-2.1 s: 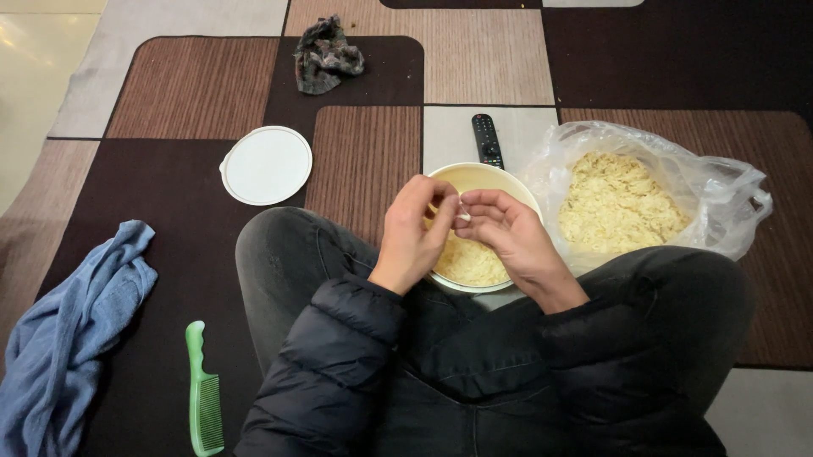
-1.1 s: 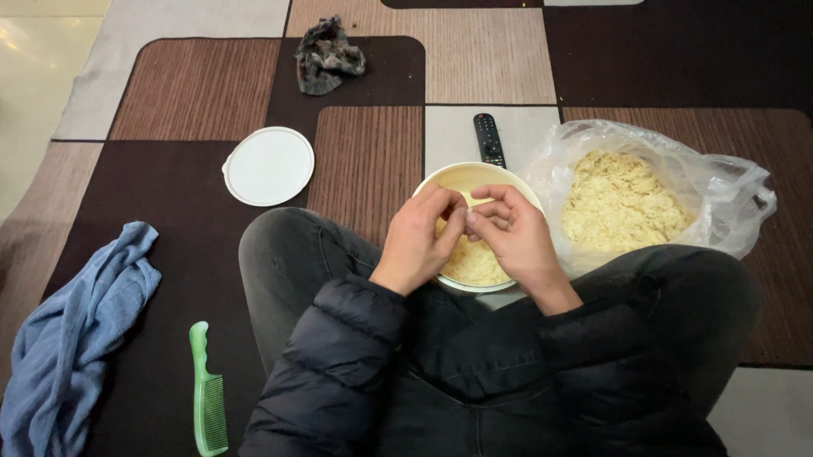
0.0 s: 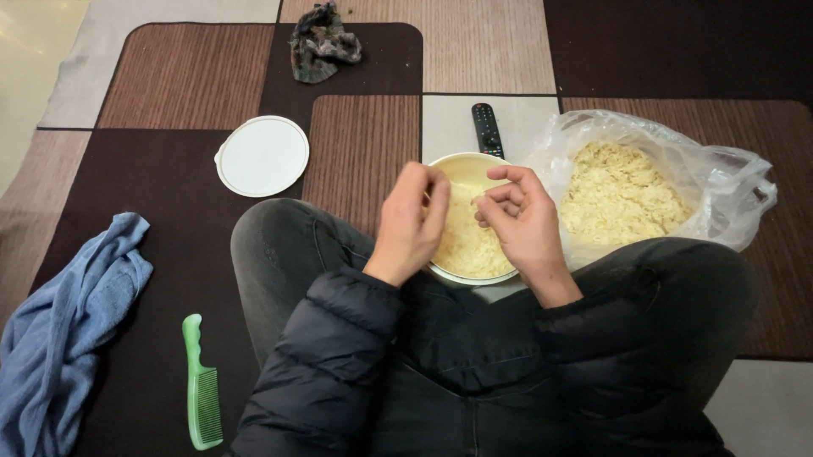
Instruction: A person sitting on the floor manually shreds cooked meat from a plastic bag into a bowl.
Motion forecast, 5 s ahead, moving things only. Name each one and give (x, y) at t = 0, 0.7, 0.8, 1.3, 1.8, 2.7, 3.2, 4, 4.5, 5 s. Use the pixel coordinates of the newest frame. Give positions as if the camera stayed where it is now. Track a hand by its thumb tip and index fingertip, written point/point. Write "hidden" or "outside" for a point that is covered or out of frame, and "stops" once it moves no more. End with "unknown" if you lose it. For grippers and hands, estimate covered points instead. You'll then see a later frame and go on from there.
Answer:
small piece of pale cooked meat: (476, 201) (468, 212) (472, 210) (460, 193) (477, 196) (484, 201) (467, 209) (476, 202) (465, 198) (468, 206)
left hand: (444, 185)/(443, 186) (454, 199)/(451, 202) (452, 196)/(449, 197) (453, 193)/(454, 194) (427, 175)/(431, 183) (445, 188)/(444, 192) (466, 208)/(465, 206) (442, 184)/(442, 185) (462, 202)/(458, 206) (456, 195)/(455, 196)
right hand: (480, 202)/(492, 175) (473, 200)/(472, 199) (477, 197)/(475, 199) (472, 198)/(468, 194) (481, 193)/(479, 195) (494, 187)/(478, 186) (470, 213)/(475, 171) (482, 194)/(479, 195) (474, 197)/(472, 196) (474, 199)/(480, 191)

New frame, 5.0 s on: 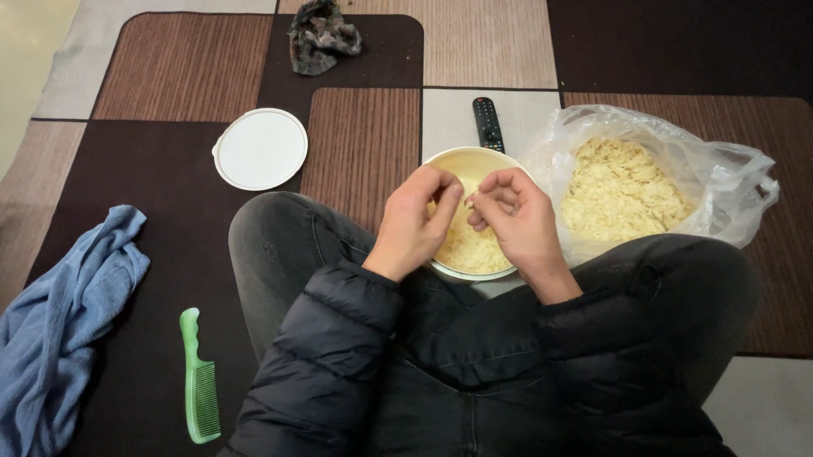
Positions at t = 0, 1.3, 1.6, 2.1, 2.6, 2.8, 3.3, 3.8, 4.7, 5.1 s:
small piece of pale cooked meat: (470, 202) (471, 199) (468, 199) (465, 198) (491, 189) (484, 191) (467, 198) (498, 188) (479, 191) (481, 191)
left hand: (458, 190)/(458, 192) (452, 184)/(451, 180) (464, 199)/(464, 197) (462, 198)/(460, 199) (440, 175)/(441, 175) (450, 182)/(452, 183) (464, 197)/(461, 199) (439, 175)/(441, 174) (452, 185)/(451, 186) (438, 174)/(438, 179)
right hand: (476, 195)/(482, 187) (480, 197)/(473, 189) (470, 204)/(476, 173) (472, 198)/(472, 191) (509, 179)/(501, 180) (498, 181)/(495, 181) (473, 196)/(472, 196) (513, 176)/(504, 180) (481, 188)/(479, 191) (486, 184)/(482, 188)

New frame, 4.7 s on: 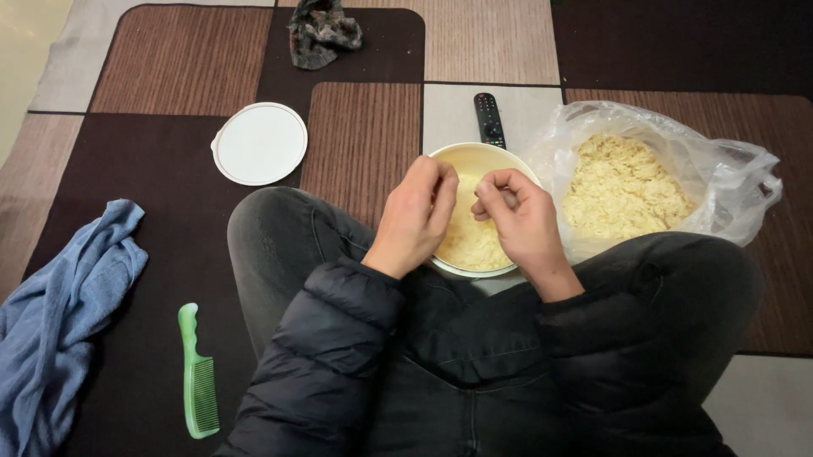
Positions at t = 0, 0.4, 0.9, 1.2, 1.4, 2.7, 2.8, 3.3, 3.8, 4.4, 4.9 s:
small piece of pale cooked meat: (480, 188) (482, 188) (469, 200) (492, 187) (505, 175) hidden hidden hidden hidden hidden hidden
left hand: (453, 182)/(452, 183) (438, 171)/(439, 176) (467, 196)/(462, 197) (451, 181)/(453, 181) (441, 169)/(445, 171) (454, 194)/(465, 184) (460, 215)/(465, 214) (440, 183)/(459, 165) (416, 151)/(425, 138) (426, 146)/(437, 137) (430, 132)/(441, 118)
right hand: (482, 185)/(479, 188) (486, 181)/(482, 185) (474, 192)/(474, 192) (501, 176)/(495, 184) (515, 172)/(505, 179) (530, 163)/(523, 147) (555, 153)/(549, 138) (611, 152)/(600, 150) (570, 197)/(566, 175) (569, 174)/(575, 177) (605, 123)/(606, 132)

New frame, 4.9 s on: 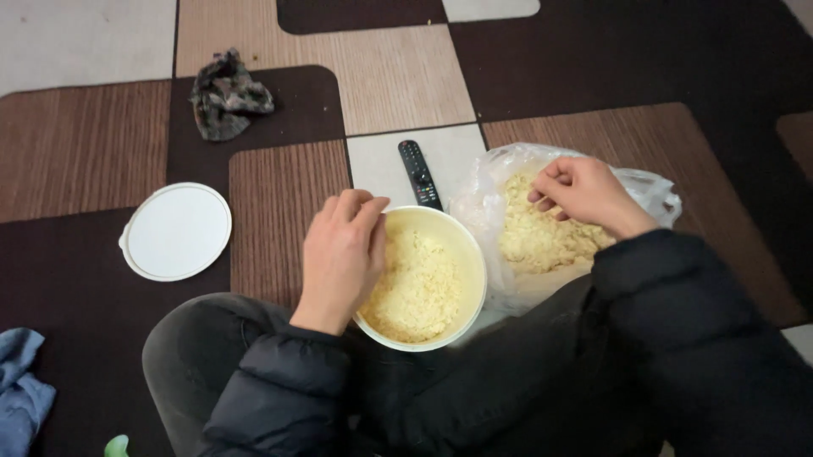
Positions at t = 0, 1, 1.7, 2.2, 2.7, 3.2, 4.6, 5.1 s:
chunk of pale cooked meat: hidden hidden hidden hidden (540, 239) (472, 264) (461, 271) (461, 278)
left hand: (379, 221)/(387, 206) (290, 98)/(288, 84) (463, 287)/(463, 276) (439, 271)/(452, 242) (443, 269)/(450, 248) (462, 274)/(465, 241) (446, 273)/(446, 276) (454, 286)/(449, 283)
right hand: (538, 183)/(541, 188) (568, 259)/(552, 271) (536, 267)/(526, 248) (531, 270)/(532, 260) (546, 242)/(542, 227) (479, 269)/(473, 245) (466, 269)/(458, 274) (463, 272)/(459, 276)

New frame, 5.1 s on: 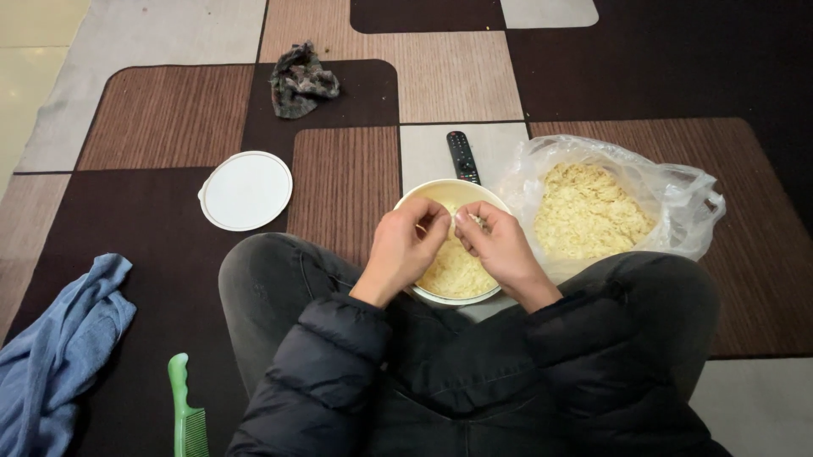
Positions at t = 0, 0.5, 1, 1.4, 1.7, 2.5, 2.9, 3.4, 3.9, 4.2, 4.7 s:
chunk of pale cooked meat: (455, 220) (470, 212) (463, 216) (471, 215) (460, 214) (470, 238) (470, 234) (466, 237) (475, 239) (466, 235) (465, 220)
left hand: (446, 223)/(443, 221) (424, 205)/(428, 209) (448, 221)/(446, 220) (438, 212)/(440, 213) (443, 214)/(439, 207) (453, 227)/(454, 227) (450, 223)/(448, 191) (444, 214)/(443, 218) (426, 198)/(430, 203) (450, 222)/(449, 220) (445, 213)/(444, 221)
right hand: (458, 216)/(455, 221) (469, 209)/(461, 215) (463, 214)/(459, 217) (465, 213)/(458, 217) (463, 214)/(457, 214) (465, 220)/(461, 209) (493, 191)/(460, 196) (460, 220)/(455, 197) (467, 219)/(461, 198) (464, 224)/(455, 203) (457, 220)/(454, 213)

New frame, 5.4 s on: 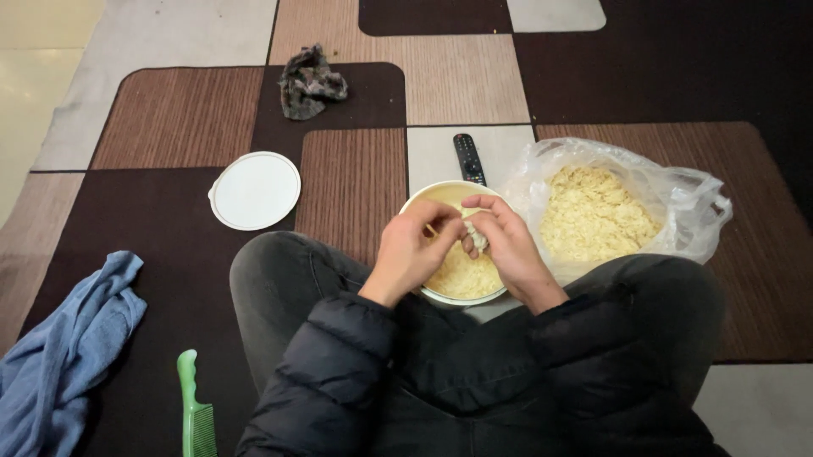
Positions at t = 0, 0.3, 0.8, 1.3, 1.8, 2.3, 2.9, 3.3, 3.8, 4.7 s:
chunk of pale cooked meat: (475, 237) (469, 232) (470, 241) (458, 221) (457, 223) (461, 217) (461, 222) (461, 220) (464, 210) (474, 209)
left hand: (456, 226)/(455, 218) (445, 219)/(447, 219) (457, 229)/(454, 227) (445, 215)/(446, 217) (447, 218)/(447, 208) (441, 210)/(444, 212) (450, 223)/(448, 221) (438, 211)/(437, 214) (441, 215)/(442, 216) (432, 207)/(436, 213)
right hand: (472, 216)/(463, 204) (467, 224)/(461, 200) (467, 222)/(458, 201) (462, 223)/(453, 215) (462, 218)/(457, 219) (467, 212)/(458, 219) (458, 223)/(456, 225) (463, 218)/(458, 221) (464, 211)/(460, 208) (472, 208)/(464, 222)

